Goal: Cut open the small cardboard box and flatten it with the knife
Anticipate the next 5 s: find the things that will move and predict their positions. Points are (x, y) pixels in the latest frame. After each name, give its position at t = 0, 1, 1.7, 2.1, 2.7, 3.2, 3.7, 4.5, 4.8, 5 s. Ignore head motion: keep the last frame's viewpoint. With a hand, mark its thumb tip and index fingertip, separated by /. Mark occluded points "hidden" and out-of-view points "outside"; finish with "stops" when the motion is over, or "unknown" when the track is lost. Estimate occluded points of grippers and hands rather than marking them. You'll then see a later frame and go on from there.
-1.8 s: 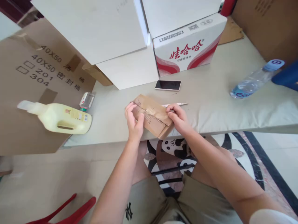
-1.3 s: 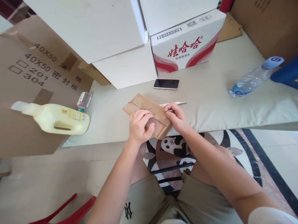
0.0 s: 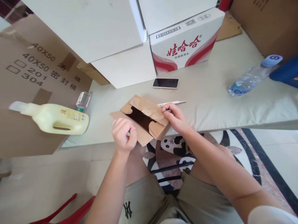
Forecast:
small brown cardboard box: (146, 119) (144, 120) (145, 119) (143, 119) (134, 112) (132, 109) (134, 114) stops
left hand: (134, 127)/(132, 135) (154, 117)/(153, 117) (160, 123)/(158, 118) (166, 129)/(158, 120) (131, 123)/(120, 121) (121, 124)/(114, 122) (122, 131)/(122, 124) (125, 132)/(124, 126) (126, 132)/(127, 127) (126, 132)/(127, 127)
right hand: (165, 113)/(163, 113) (164, 113)/(162, 113) (171, 106)/(162, 111) (170, 106)/(162, 112) (163, 108)/(160, 110) (157, 112)/(153, 113) (155, 116)/(151, 113) (157, 115)/(154, 114) stops

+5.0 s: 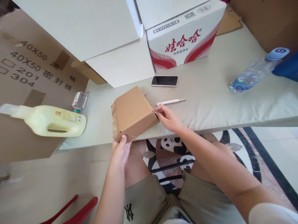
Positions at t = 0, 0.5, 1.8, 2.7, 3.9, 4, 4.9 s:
small brown cardboard box: (133, 114) (133, 114) (132, 114) (128, 118) (138, 124) stops
left hand: (125, 134)/(125, 128) (123, 134)/(124, 129) (125, 133)/(123, 133) (115, 140)/(115, 136) unknown
right hand: (158, 114)/(154, 112) (157, 113)/(154, 112) (158, 117)/(154, 119) (156, 115)/(153, 115) (171, 100)/(177, 99) (171, 102)/(174, 102) (173, 105)/(170, 105)

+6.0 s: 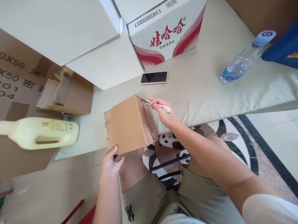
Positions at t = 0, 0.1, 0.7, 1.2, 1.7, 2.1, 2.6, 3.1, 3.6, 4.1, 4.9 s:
small brown cardboard box: (130, 125) (130, 124) (130, 125) (130, 124) (131, 124) (129, 124) (128, 124) (129, 126) (131, 135) (130, 134) (122, 119)
white utility knife: (157, 106) (156, 106) (156, 107) (156, 108) (156, 109) (158, 105) (163, 101) (157, 103) stops
left hand: (119, 146)/(117, 144) (119, 145)/(117, 144) (119, 145)/(117, 142) (121, 145)/(119, 143) (119, 145)/(119, 143) (119, 148)/(118, 144) (117, 147)/(116, 144) (118, 149)/(116, 146) (117, 157)/(115, 153) (118, 156)/(114, 145) (112, 140)/(112, 137)
right hand: (153, 104)/(149, 107) (151, 105)/(148, 108) (152, 106)/(150, 109) (152, 107)/(150, 111) (150, 108)/(149, 112) (153, 102)/(151, 108) (158, 101)/(154, 101) (152, 109)/(147, 103) (146, 112)/(145, 98) (152, 119)/(144, 104) (143, 129)/(134, 106)

